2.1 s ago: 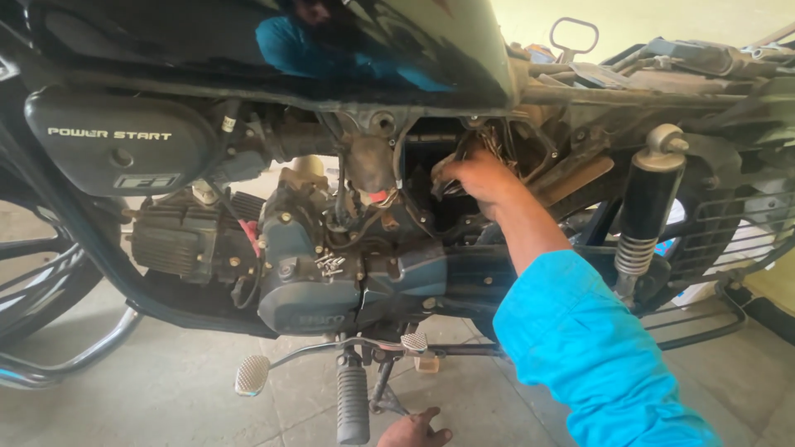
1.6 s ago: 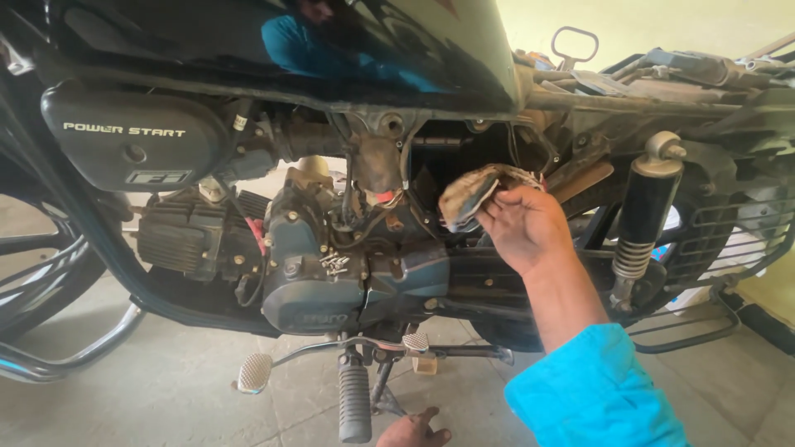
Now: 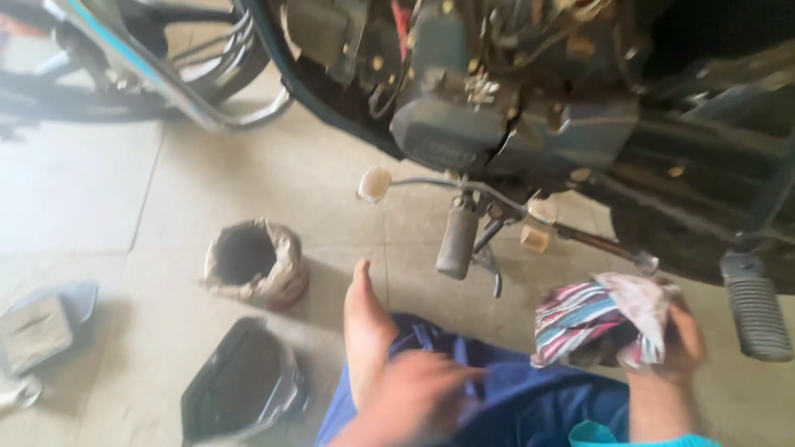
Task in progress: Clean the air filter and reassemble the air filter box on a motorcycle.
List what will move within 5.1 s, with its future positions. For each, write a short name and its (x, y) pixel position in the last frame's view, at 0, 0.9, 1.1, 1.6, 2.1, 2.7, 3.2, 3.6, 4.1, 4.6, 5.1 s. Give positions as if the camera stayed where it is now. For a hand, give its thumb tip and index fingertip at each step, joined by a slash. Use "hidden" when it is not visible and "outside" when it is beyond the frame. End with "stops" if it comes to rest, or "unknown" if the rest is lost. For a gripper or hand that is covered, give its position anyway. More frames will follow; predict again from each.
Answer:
striped cleaning rag: (602, 320) (594, 321) (618, 323) (550, 342) (646, 308) (544, 294) (562, 279) (542, 281) (566, 281) (542, 268) (551, 277)
black plastic air filter box cover: (242, 385) (137, 331) (352, 256) (611, 265) (596, 227) (603, 243) (573, 220) (604, 246) (608, 228) (597, 232) (604, 242)
left hand: (454, 393)/(466, 363) (263, 386)/(244, 370) (337, 324)/(311, 301) (548, 271)/(542, 251) (537, 256)/(542, 234) (537, 258)/(543, 241) (520, 249)/(554, 250) (530, 266)/(549, 254) (498, 252)/(555, 232) (487, 248)/(549, 257) (512, 260)/(553, 263)
right hand: (654, 311)/(643, 281) (660, 300)/(625, 276) (695, 310)/(653, 280) (674, 299)/(661, 295) (663, 286)/(693, 286) (558, 283)/(557, 264) (565, 289)/(560, 267) (547, 290)/(544, 265) (568, 288)/(585, 256) (539, 293)/(538, 267) (552, 296)/(547, 269)

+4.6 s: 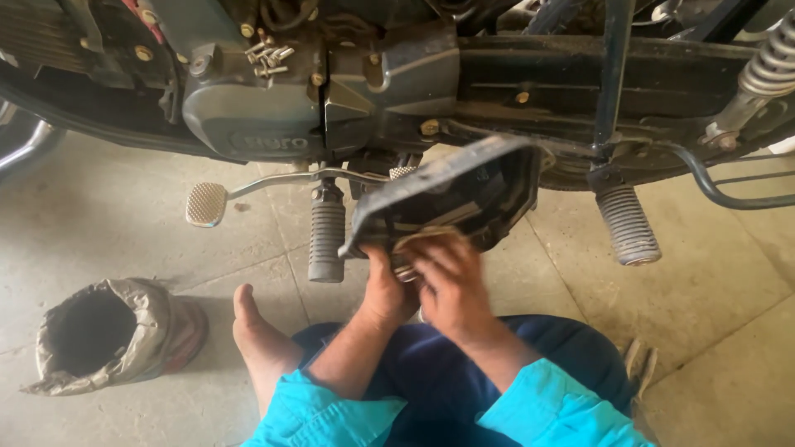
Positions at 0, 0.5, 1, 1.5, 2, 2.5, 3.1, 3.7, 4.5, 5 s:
striped cleaning rag: (416, 248) (426, 255) (423, 271) (463, 262) (491, 253) (497, 260) (484, 229) (497, 221) (479, 227) (490, 242)
black plastic air filter box cover: (447, 199) (463, 203) (471, 206) (462, 207) (466, 217) (464, 233) (468, 233) (469, 237) (460, 232) (438, 226)
left hand: (359, 244)/(429, 229) (390, 247)/(437, 233) (392, 246)/(440, 234) (420, 262)/(428, 256) (432, 265)/(424, 234) (434, 262)/(419, 236) (443, 268)/(441, 252) (441, 275)/(445, 253) (428, 272)/(429, 250) (400, 263)/(386, 232)
right hand: (421, 275)/(410, 250) (433, 275)/(418, 249) (430, 272)/(420, 248) (476, 239)/(474, 217) (512, 212)/(519, 210) (506, 205)/(516, 198) (483, 230)/(500, 196) (493, 230)/(524, 188) (484, 242)/(504, 193) (499, 239)/(520, 183)

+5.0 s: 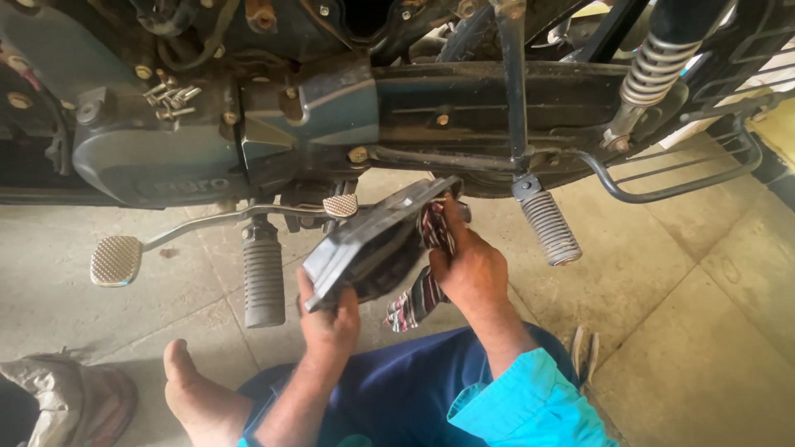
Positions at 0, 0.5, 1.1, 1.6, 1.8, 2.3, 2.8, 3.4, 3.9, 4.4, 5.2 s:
striped cleaning rag: (430, 255) (419, 270) (378, 287) (407, 264) (409, 264) (373, 312) (390, 282) (415, 260) (370, 297) (363, 327) (374, 290)
black plastic air filter box cover: (379, 243) (369, 241) (367, 240) (380, 233) (382, 229) (392, 218) (395, 194) (398, 211) (384, 213) (414, 237) (404, 225)
left hand: (344, 285)/(326, 256) (325, 281)/(308, 258) (307, 280)/(297, 265) (339, 278)/(319, 253) (344, 270)/(330, 249) (360, 273)/(363, 258) (305, 275)/(357, 236) (365, 279)/(348, 224) (343, 275)/(329, 229) (364, 290)/(353, 240) (360, 288)/(343, 238)
right hand: (439, 251)/(451, 195) (427, 261)/(427, 207) (389, 320)/(385, 255) (416, 272)/(429, 216) (412, 279)/(433, 217) (375, 316)/(384, 260) (409, 281)/(405, 251) (434, 259)/(421, 234) (382, 304)/(371, 255) (371, 324)/(374, 271) (380, 303)/(380, 255)

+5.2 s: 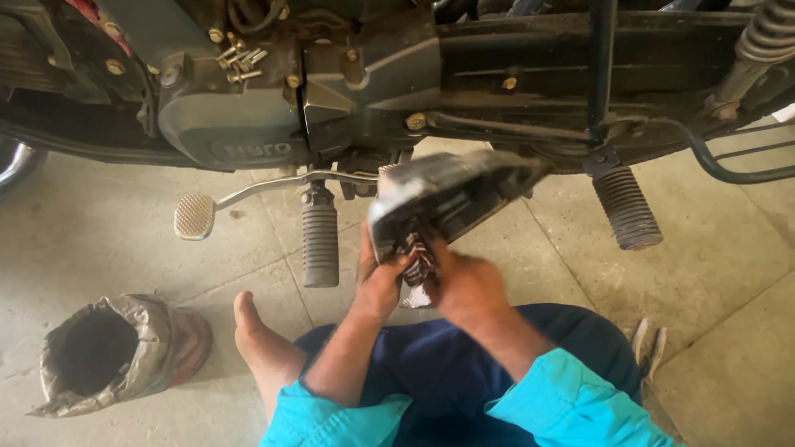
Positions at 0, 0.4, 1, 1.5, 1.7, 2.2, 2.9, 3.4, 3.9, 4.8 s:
striped cleaning rag: (419, 263) (409, 290) (410, 286) (411, 290) (418, 297) (416, 287) (448, 286) (425, 267) (446, 313) (451, 302)
black plastic air filter box cover: (453, 199) (449, 200) (442, 198) (445, 198) (443, 191) (410, 198) (465, 230) (445, 225) (411, 266) (326, 293)
left hand: (404, 260)/(389, 209) (402, 262)/(401, 223) (400, 256)/(392, 216) (402, 252)/(409, 224) (409, 253)/(421, 230) (406, 260)/(404, 236) (432, 284)/(422, 223) (420, 272)/(429, 250) (372, 266)/(383, 235) (309, 330)/(248, 306)
right hand: (424, 277)/(426, 229) (413, 309)/(411, 234) (419, 295)/(418, 229) (413, 306)/(414, 234) (414, 305)/(410, 244) (428, 280)/(417, 235) (436, 285)/(435, 247) (434, 276)/(429, 247) (483, 304)/(479, 297) (452, 294)/(445, 266)

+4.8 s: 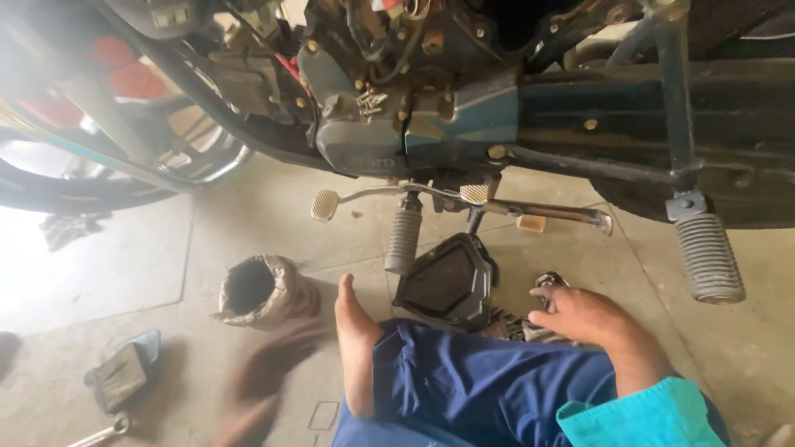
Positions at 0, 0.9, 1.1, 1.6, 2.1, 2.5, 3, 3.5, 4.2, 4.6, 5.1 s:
striped cleaning rag: (528, 323) (552, 340) stops
green pleated air filter: hidden (443, 295) (477, 301) (490, 302) (455, 283) (464, 279) (474, 289) (533, 241) (578, 180) (574, 176) (563, 195)
left hand: (396, 309)/(357, 278) (431, 336)/(416, 300) (460, 337)/(456, 307) (436, 313)/(459, 316) (423, 331)/(441, 308) (399, 323)/(400, 281) (437, 335)/(425, 297) (466, 293)/(441, 228) (469, 205)/(474, 173) (492, 249)/(488, 228) (471, 266)/(471, 262)
right hand: (534, 318)/(536, 293) (518, 282)/(507, 279) (563, 252)/(520, 256) (552, 258)/(536, 253) (516, 325)/(501, 298) (538, 290)/(531, 275) (535, 323)/(539, 255) (560, 291)/(583, 241) (671, 177)/(692, 135) (658, 208)/(694, 139) outside/(671, 165)

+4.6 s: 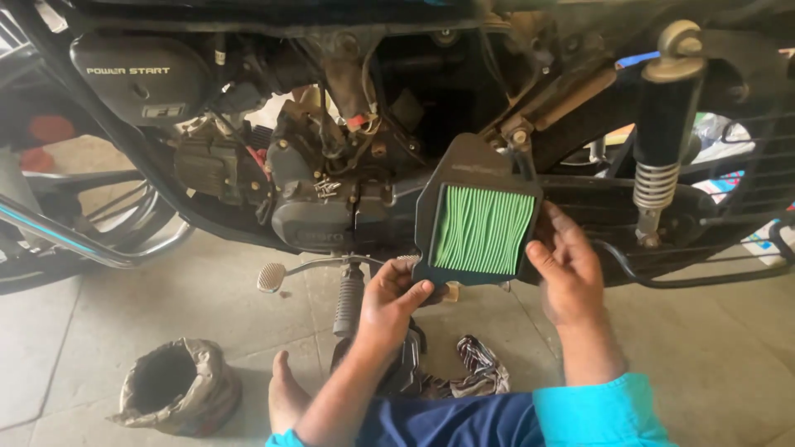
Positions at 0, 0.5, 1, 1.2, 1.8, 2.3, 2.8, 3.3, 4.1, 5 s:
green pleated air filter: (482, 227) (480, 239) (474, 241) (467, 243) (492, 266) (484, 250) (463, 268) (469, 263) (458, 134) (438, 135)
left hand: (430, 284)/(425, 269) (419, 296)/(421, 292) (437, 319)/(418, 269) (435, 315)/(414, 268) (427, 304)/(446, 315) (425, 306)/(418, 284) (415, 294)/(411, 271) (448, 301)/(430, 270) (435, 171)/(419, 148) (408, 149)/(392, 132)
right hand: (534, 246)/(546, 203) (601, 262)/(537, 218) (565, 262)/(548, 221) (564, 272)/(549, 228) (541, 296)/(543, 242) (530, 277)/(521, 252) (507, 285)/(495, 264) (486, 308)/(471, 291) (478, 310)/(457, 287) (456, 329)/(442, 301)

